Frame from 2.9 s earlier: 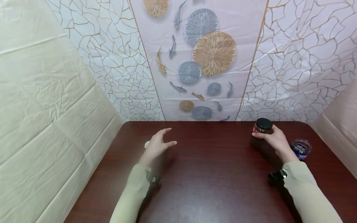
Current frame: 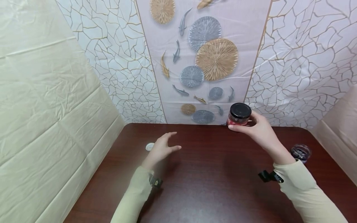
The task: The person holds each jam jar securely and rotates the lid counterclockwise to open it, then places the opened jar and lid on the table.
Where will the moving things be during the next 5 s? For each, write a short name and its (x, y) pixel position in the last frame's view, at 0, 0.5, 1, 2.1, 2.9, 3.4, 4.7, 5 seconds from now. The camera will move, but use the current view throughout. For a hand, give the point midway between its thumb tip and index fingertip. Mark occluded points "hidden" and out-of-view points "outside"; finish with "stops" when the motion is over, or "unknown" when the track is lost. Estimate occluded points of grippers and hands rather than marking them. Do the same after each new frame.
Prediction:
red-labeled glass jam jar: (239, 118) (232, 122) (221, 136) (213, 146) (213, 147) (213, 150) (206, 172) (206, 172)
black jar lid: (240, 110) (233, 115) (221, 128) (212, 140) (213, 140) (212, 143) (204, 163) (203, 163)
left hand: (183, 138) (183, 139) (184, 140) (185, 141) (191, 138) (199, 140) (213, 163) (213, 163)
right hand: (235, 120) (229, 125) (219, 137) (212, 148) (212, 148) (212, 151) (204, 171) (204, 171)

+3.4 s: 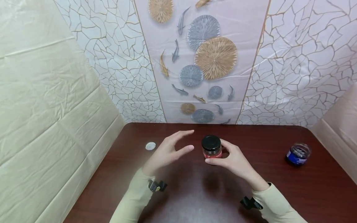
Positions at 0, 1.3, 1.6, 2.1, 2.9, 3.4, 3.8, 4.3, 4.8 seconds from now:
red-labeled glass jam jar: (212, 149) (205, 171) (205, 171) (205, 166) (203, 157) (202, 155) (202, 167) (202, 169) (202, 159)
black jar lid: (211, 142) (202, 162) (202, 162) (202, 158) (200, 150) (198, 148) (197, 159) (197, 162) (197, 153)
left hand: (198, 139) (212, 162) (211, 162) (212, 158) (211, 149) (211, 146) (213, 160) (214, 163) (213, 152)
right hand: (211, 150) (203, 171) (203, 170) (203, 166) (200, 157) (199, 155) (200, 166) (200, 170) (199, 162)

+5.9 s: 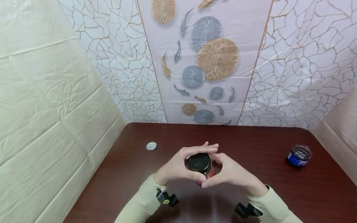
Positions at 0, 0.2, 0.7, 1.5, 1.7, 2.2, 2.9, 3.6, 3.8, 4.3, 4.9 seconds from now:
red-labeled glass jam jar: (204, 170) (202, 174) (203, 170) (203, 161) (202, 161) (203, 162) (204, 162) (204, 162) (204, 161) (203, 160) (203, 156)
black jar lid: (199, 162) (198, 168) (198, 164) (198, 155) (198, 155) (198, 156) (199, 156) (199, 155) (198, 155) (197, 153) (197, 149)
left hand: (214, 163) (214, 170) (215, 165) (214, 153) (214, 153) (214, 153) (215, 153) (215, 153) (215, 153) (213, 150) (212, 145)
right hand: (202, 171) (203, 175) (201, 173) (200, 165) (199, 164) (200, 165) (202, 166) (201, 166) (201, 165) (199, 162) (200, 155)

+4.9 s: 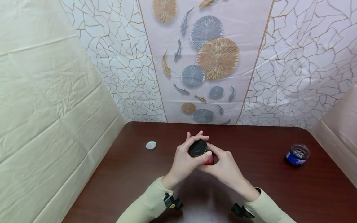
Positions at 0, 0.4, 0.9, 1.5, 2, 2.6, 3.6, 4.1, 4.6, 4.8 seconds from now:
red-labeled glass jam jar: (204, 155) (204, 155) (205, 167) (205, 173) (204, 163) (206, 155) (205, 176) (206, 158) (210, 160) (210, 161)
black jar lid: (197, 148) (196, 148) (199, 161) (200, 167) (199, 157) (200, 148) (200, 171) (202, 152) (207, 153) (206, 154)
left hand: (212, 144) (211, 143) (218, 162) (217, 169) (216, 158) (216, 145) (218, 176) (220, 152) (215, 151) (211, 152)
right hand: (201, 154) (201, 152) (203, 171) (203, 175) (201, 167) (203, 153) (202, 177) (204, 160) (207, 161) (206, 162)

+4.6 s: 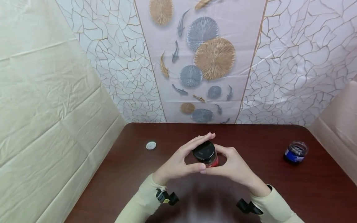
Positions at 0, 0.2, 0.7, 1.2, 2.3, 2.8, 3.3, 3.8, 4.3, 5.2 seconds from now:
red-labeled glass jam jar: (208, 158) (207, 159) (209, 157) (209, 158) (204, 173) (204, 173) (204, 170) (206, 167) stops
black jar lid: (204, 151) (203, 152) (206, 149) (206, 150) (199, 166) (198, 166) (198, 164) (199, 160) stops
left hand: (212, 149) (208, 149) (204, 149) (201, 150) (209, 165) (215, 168) (212, 166) (206, 160) (205, 159) (203, 159)
right hand: (205, 159) (204, 160) (206, 158) (207, 160) (202, 178) (202, 176) (203, 173) (205, 171) (207, 169) (204, 169)

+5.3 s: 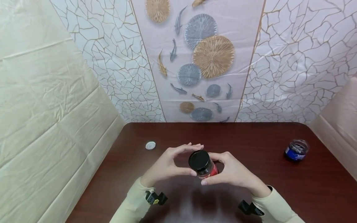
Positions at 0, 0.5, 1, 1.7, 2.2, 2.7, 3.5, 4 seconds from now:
left hand: (202, 160) (208, 165) (207, 168) (205, 166) (205, 166) (206, 164) (212, 164) (215, 164)
right hand: (203, 171) (203, 177) (204, 176) (204, 174) (204, 174) (204, 173) (204, 178) (202, 177)

